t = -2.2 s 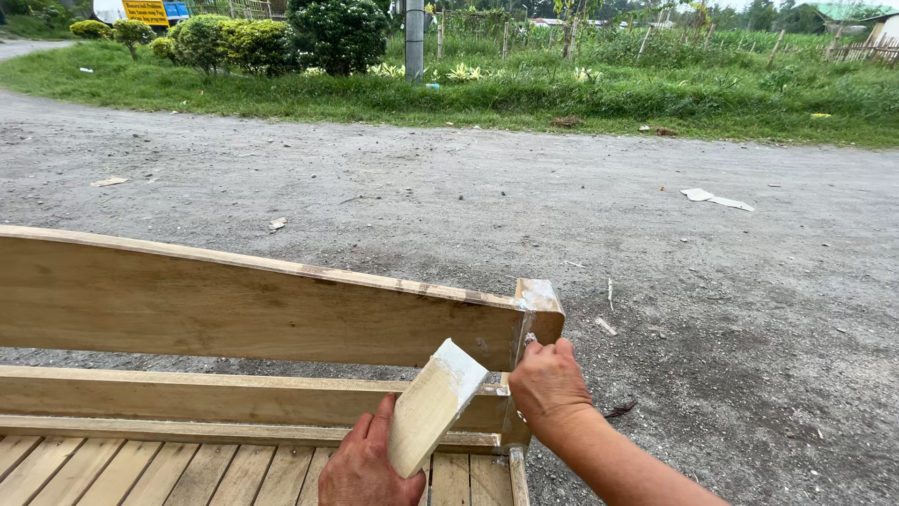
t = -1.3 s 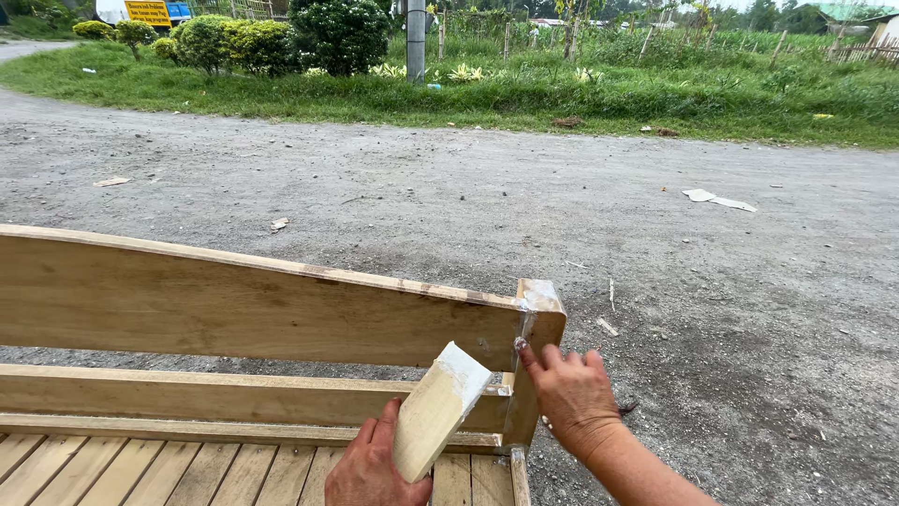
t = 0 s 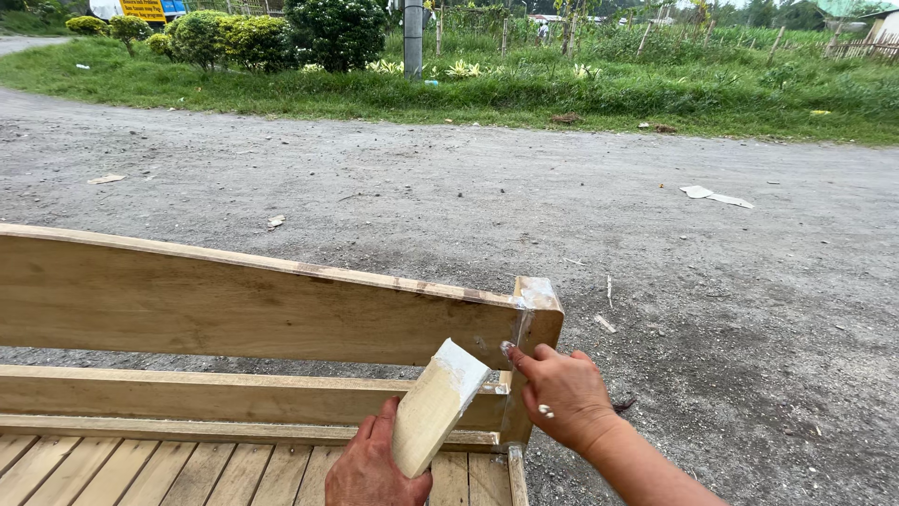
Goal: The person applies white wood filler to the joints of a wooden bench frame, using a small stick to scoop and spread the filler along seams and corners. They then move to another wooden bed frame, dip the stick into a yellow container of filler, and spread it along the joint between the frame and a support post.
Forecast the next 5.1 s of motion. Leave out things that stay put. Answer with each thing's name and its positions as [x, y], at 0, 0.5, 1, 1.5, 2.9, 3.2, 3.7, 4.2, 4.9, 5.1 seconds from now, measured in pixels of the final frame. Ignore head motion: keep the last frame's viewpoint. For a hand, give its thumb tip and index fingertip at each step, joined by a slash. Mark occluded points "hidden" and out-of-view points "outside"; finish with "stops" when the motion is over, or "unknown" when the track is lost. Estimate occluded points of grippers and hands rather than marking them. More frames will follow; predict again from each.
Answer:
right hand: [533, 386]/[512, 352] [535, 393]/[516, 330] [567, 395]/[529, 329] [569, 370]/[524, 313] [557, 420]/[512, 370] [544, 410]/[512, 346] [512, 453]/[497, 384] [518, 444]/[505, 380] [544, 455]/[516, 390] [543, 447]/[512, 393]

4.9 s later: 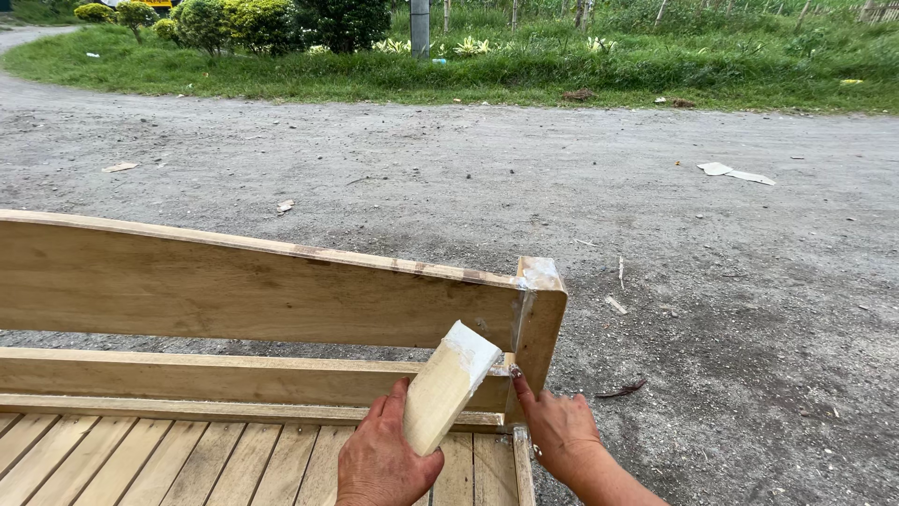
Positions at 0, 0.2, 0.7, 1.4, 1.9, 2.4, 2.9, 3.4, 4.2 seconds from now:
right hand: [548, 436]/[521, 372] [547, 428]/[517, 375] [543, 383]/[531, 317] [563, 361]/[538, 300] [560, 352]/[525, 295] [568, 335]/[530, 295] [548, 353]/[522, 285] [562, 346]/[550, 289] [558, 366]/[528, 311]

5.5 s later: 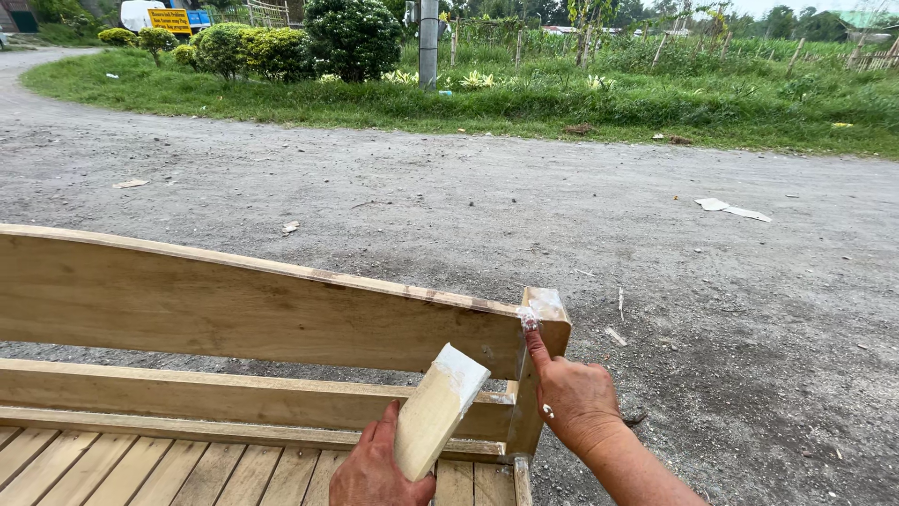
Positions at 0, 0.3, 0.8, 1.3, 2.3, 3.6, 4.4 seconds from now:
wooden stick with white filler on its ends: [435, 415] [440, 410] [452, 411] [459, 414] [449, 417] [451, 412] [283, 227]
left hand: [420, 482]/[385, 400] [423, 482]/[387, 395] [438, 478]/[400, 393] [450, 482]/[411, 397] [438, 479]/[405, 397] [456, 477]/[393, 411] [304, 271]/[218, 248]
right hand: [547, 382]/[533, 325] [555, 410]/[528, 347] [564, 423]/[520, 370] [587, 463]/[556, 444] [497, 474]/[530, 453] [495, 428]/[482, 426] [340, 232]/[330, 237]

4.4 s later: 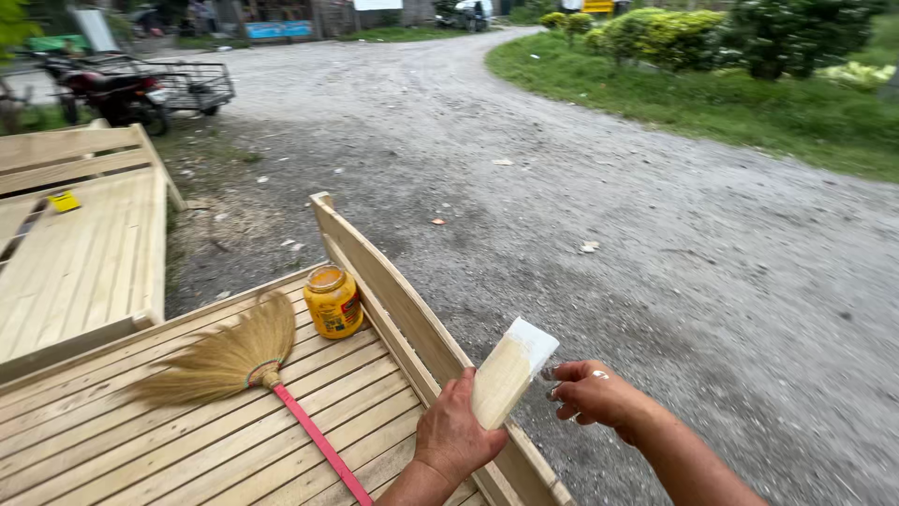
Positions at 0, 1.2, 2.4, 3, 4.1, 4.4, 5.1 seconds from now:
wooden stick with white filler on its ends: [506, 379] [412, 332] [337, 380] [353, 410] [421, 363] [433, 378] [509, 459]
yellow plastic filler container: [333, 302] [333, 302] [333, 302] [333, 302] [344, 313] [341, 315] [333, 382]
left hand: [495, 432]/[461, 368] [444, 365]/[378, 364] [338, 313]/[291, 322] [337, 317]/[311, 330] [365, 314]/[354, 329] [365, 323]/[356, 340] [398, 381]/[378, 407]
right hand: [557, 390]/[555, 377] [423, 283]/[401, 270] [292, 267]/[282, 269] [282, 301]/[269, 313] [323, 342]/[322, 347] [316, 337]/[316, 345] [292, 404]/[277, 423]

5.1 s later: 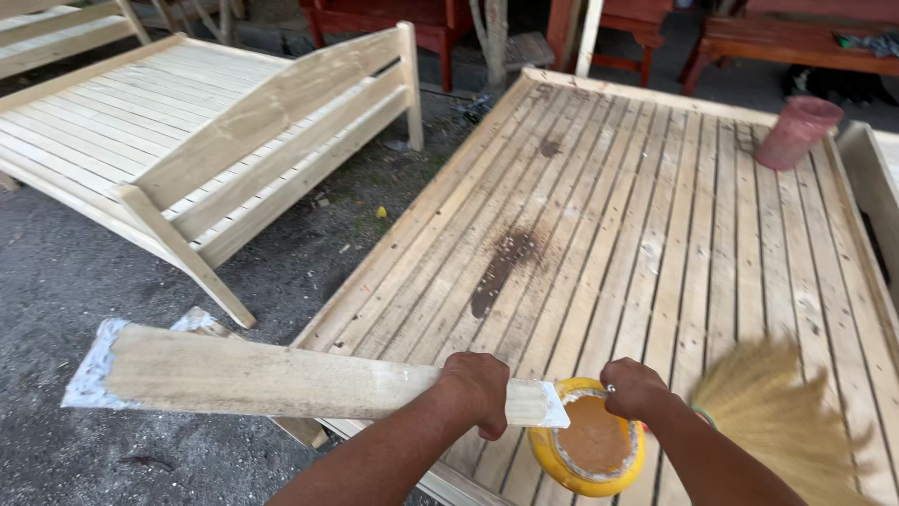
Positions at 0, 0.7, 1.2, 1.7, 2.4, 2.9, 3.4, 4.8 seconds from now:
wooden stick with white filler on its ends: [316, 384] [123, 336] [112, 278] [104, 227] [177, 183] [258, 139] [347, 108] [461, 102]
yellow plastic filler container: [586, 437] [406, 319] [328, 296] [295, 255] [304, 253] [359, 190] [413, 148] [512, 130]
left hand: [482, 432]/[486, 400] [310, 336]/[322, 305] [262, 294]/[278, 269] [243, 262]/[260, 244] [271, 231]/[291, 217] [331, 188]/[347, 183] [399, 151]/[418, 143] [486, 134]/[510, 135]
right hand: [612, 405]/[605, 385] [449, 287]/[450, 287] [383, 267]/[390, 270] [366, 250]/[372, 254] [380, 258]/[386, 261] [421, 214]/[430, 214] [470, 183]/[472, 188] [534, 177]/[538, 182]

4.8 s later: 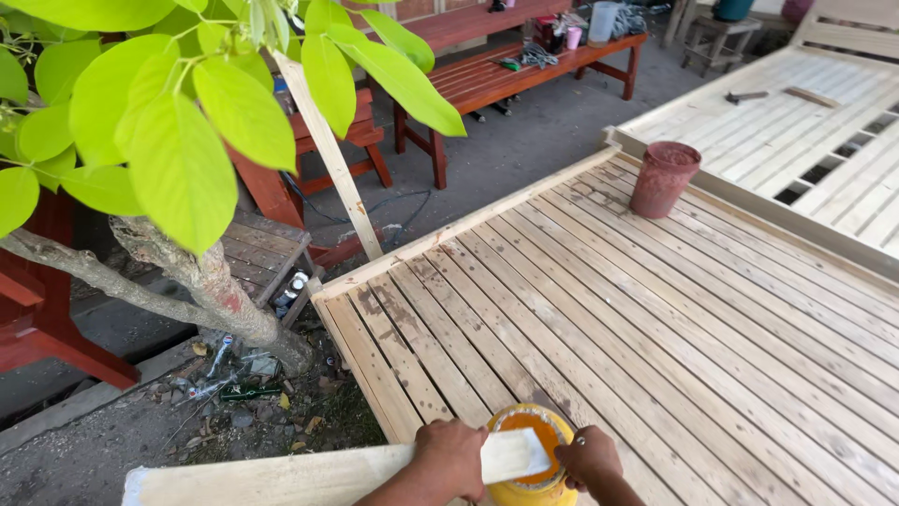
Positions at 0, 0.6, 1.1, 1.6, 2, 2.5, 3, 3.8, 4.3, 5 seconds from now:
wooden stick with white filler on its ends: [337, 479] [326, 438] [406, 377] [421, 428] [418, 435] [430, 457] [406, 449] [332, 456] [448, 434] [433, 409]
yellow plastic filler container: [531, 461] [504, 422] stops
left hand: [467, 493]/[476, 438] [447, 461]/[447, 421] [473, 447]/[470, 416] [482, 457]/[478, 440] [485, 449]/[480, 436] [495, 460]/[490, 451] [485, 438]/[481, 434] [447, 401]/[468, 402] [427, 423]/[441, 391] [411, 476]/[391, 406]
right hand: [561, 450]/[573, 450] [533, 426]/[537, 429] [567, 403]/[564, 384] [578, 428]/[580, 407] [584, 442]/[586, 422] [587, 460]/[587, 442] [585, 450]/[584, 432] [571, 418]/[558, 415] [549, 402]/[545, 394] [507, 392]/[500, 372]

